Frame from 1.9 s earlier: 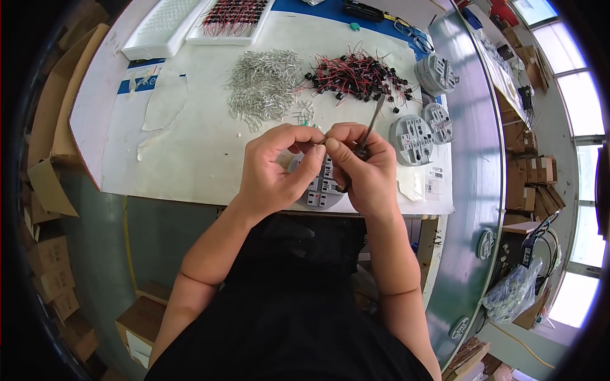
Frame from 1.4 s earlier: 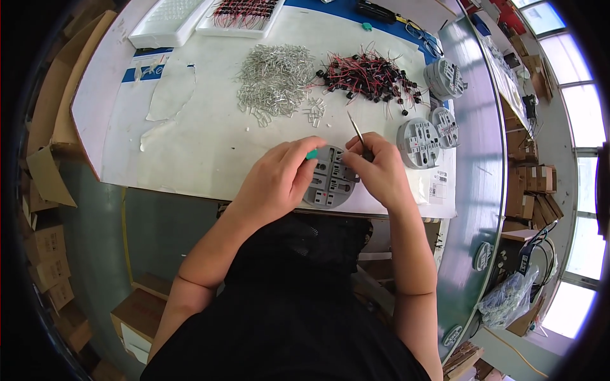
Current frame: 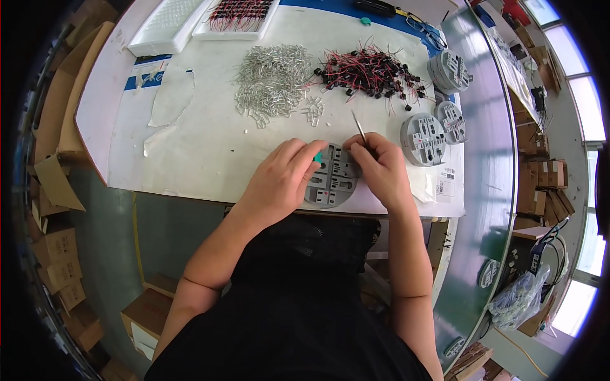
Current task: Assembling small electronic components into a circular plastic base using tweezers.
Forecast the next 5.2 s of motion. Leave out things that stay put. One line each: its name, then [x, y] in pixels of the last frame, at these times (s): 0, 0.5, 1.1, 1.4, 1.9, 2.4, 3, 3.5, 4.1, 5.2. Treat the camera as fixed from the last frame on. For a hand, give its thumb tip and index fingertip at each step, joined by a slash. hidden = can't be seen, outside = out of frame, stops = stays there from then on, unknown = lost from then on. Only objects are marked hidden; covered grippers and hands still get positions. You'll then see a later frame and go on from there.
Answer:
round gray plastic base: [330, 176] [328, 177] [329, 178] [330, 178] [338, 175] [336, 169] [333, 168] [334, 169] [336, 167] [313, 171]
dark-handled flat screwdriver: [364, 138] [369, 145] [363, 139] [367, 138] [381, 147] [358, 173] [341, 176] [337, 175] [339, 174] [431, 129]
small green plastic block: [318, 157] [328, 140] [333, 148] [333, 150] [333, 152] hidden hidden hidden hidden hidden
left hand: [317, 168]/[325, 144] [323, 153]/[337, 135] [324, 154]/[336, 135] [332, 158]/[337, 140] [338, 186]/[351, 134] [327, 204]/[325, 147] [325, 204]/[319, 132] [326, 205]/[320, 132] [325, 205]/[320, 132] [346, 143]/[318, 112]
right hand: [349, 146]/[349, 148] [351, 150]/[351, 152] [348, 146]/[347, 153] [349, 142]/[348, 151] [382, 144]/[370, 137] [365, 176]/[367, 177] [350, 180]/[365, 188] [343, 179]/[358, 186] [350, 180]/[367, 185] [403, 141]/[410, 130]

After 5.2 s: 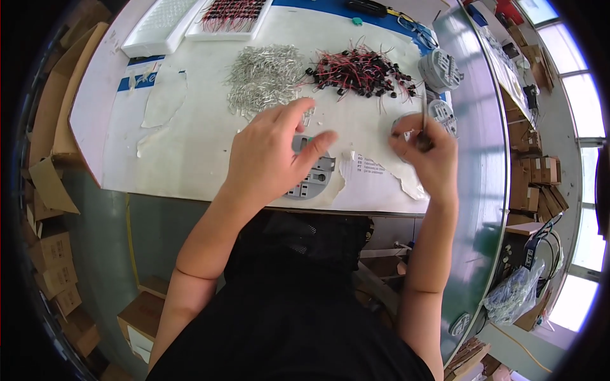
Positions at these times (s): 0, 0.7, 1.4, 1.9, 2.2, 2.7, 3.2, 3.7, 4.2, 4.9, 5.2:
round gray plastic base: [307, 169] [305, 166] [299, 167] [313, 172] [327, 185] [492, 218] [493, 237] stops
round gray plastic base: [442, 116] [442, 116] [442, 116] [442, 116] [442, 116] [442, 116] [444, 123] [320, 170] stops
dark-handled flat screwdriver: [423, 127] [332, 174] [370, 172] [375, 162] [332, 158] [338, 158] [344, 159] [350, 159] [295, 110] [368, 106] [355, 129]
small green plastic block: hidden [315, 143] [315, 146] [320, 150] [315, 142] [268, 137] [279, 136] [291, 134] [299, 127] [312, 117] [310, 126]
left hand: [339, 141]/[312, 111] [304, 176]/[302, 170] [308, 177]/[301, 169] [313, 190]/[320, 141] [324, 159]/[325, 130] [264, 138]/[271, 128] [292, 152]/[295, 141] [309, 198]/[306, 132] [301, 199]/[305, 138] [324, 122]/[321, 112] [320, 141]/[320, 135]
right hand: [396, 139]/[402, 128] [330, 184]/[329, 173] [357, 161]/[347, 169] [353, 149]/[355, 161] [327, 167]/[341, 177] [501, 206]/[504, 213] [455, 135]/[453, 144] [351, 164]/[361, 170] [311, 119]/[309, 113] [339, 114]/[338, 114] [337, 143]/[343, 138]

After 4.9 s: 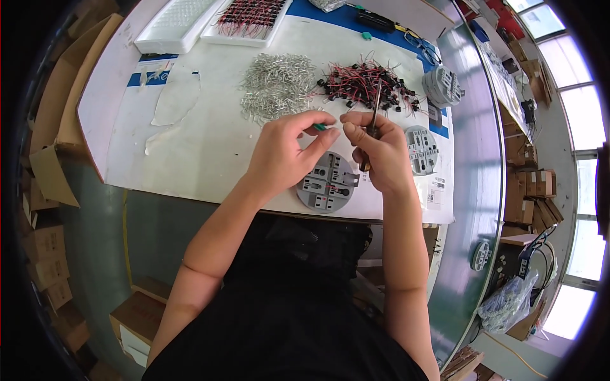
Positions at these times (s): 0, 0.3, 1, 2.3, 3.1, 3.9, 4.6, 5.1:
round gray plastic base: [326, 182] [326, 182] [326, 182] [327, 184] [336, 184] [345, 183] [335, 190] [339, 177]
dark-handled flat screwdriver: [374, 118] [359, 140] [360, 147] [354, 147] [357, 147] [393, 168] [358, 172] [343, 188]
small green plastic block: [320, 127] [318, 135] [314, 154] [324, 152] [335, 158] hidden hidden hidden
left hand: [332, 133]/[329, 122] [328, 150]/[327, 145] [316, 164]/[321, 149] [328, 163]/[320, 145] [329, 171]/[332, 143] [334, 189]/[346, 145] [330, 202]/[324, 151] [334, 220]/[330, 144]
right hand: [346, 125]/[344, 125] [342, 152]/[348, 148] [348, 161]/[352, 164] [340, 156]/[345, 164] [352, 151]/[347, 156] [389, 165]/[379, 152] [366, 182]/[367, 180] [351, 197]/[364, 204]

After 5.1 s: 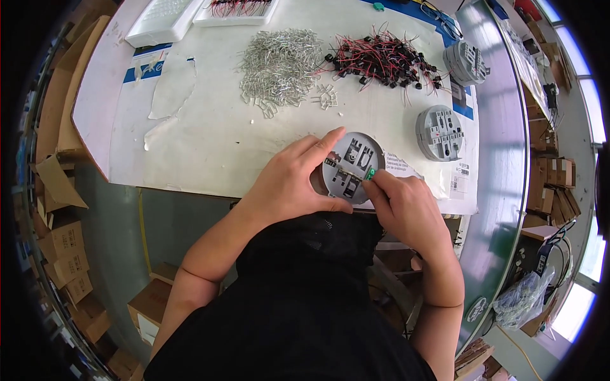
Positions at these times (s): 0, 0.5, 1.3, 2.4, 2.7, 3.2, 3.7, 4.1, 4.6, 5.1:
round gray plastic base: [351, 168] [349, 165] [343, 166] [514, 201] [520, 230] stops
round gray plastic base: [441, 132] [441, 132] [441, 132] [441, 132] [439, 130] [335, 169] [332, 168] [333, 168] stops
dark-handled flat screwdriver: [358, 175] [354, 174] [353, 167] [442, 150] [458, 147] [375, 144] [326, 93] [390, 92] [393, 110] [364, 130]
small green plastic block: hidden hidden hidden hidden [303, 147] [309, 121] [315, 128] [321, 131] stops
left hand: [348, 211]/[343, 126] [349, 209]/[343, 126] [347, 206]/[339, 126] [299, 152]/[305, 140] [305, 160]/[311, 141] [328, 190]/[324, 125] [331, 196]/[328, 131] [332, 196]/[335, 134] stops
right hand: [367, 185]/[381, 194] [361, 184]/[376, 190] [368, 187]/[381, 184] [518, 187]/[518, 195] [448, 153]/[452, 169] [376, 156]/[384, 158] [334, 104]/[331, 97] [374, 98]/[375, 95] [382, 118]/[390, 121] [356, 138]/[367, 142]

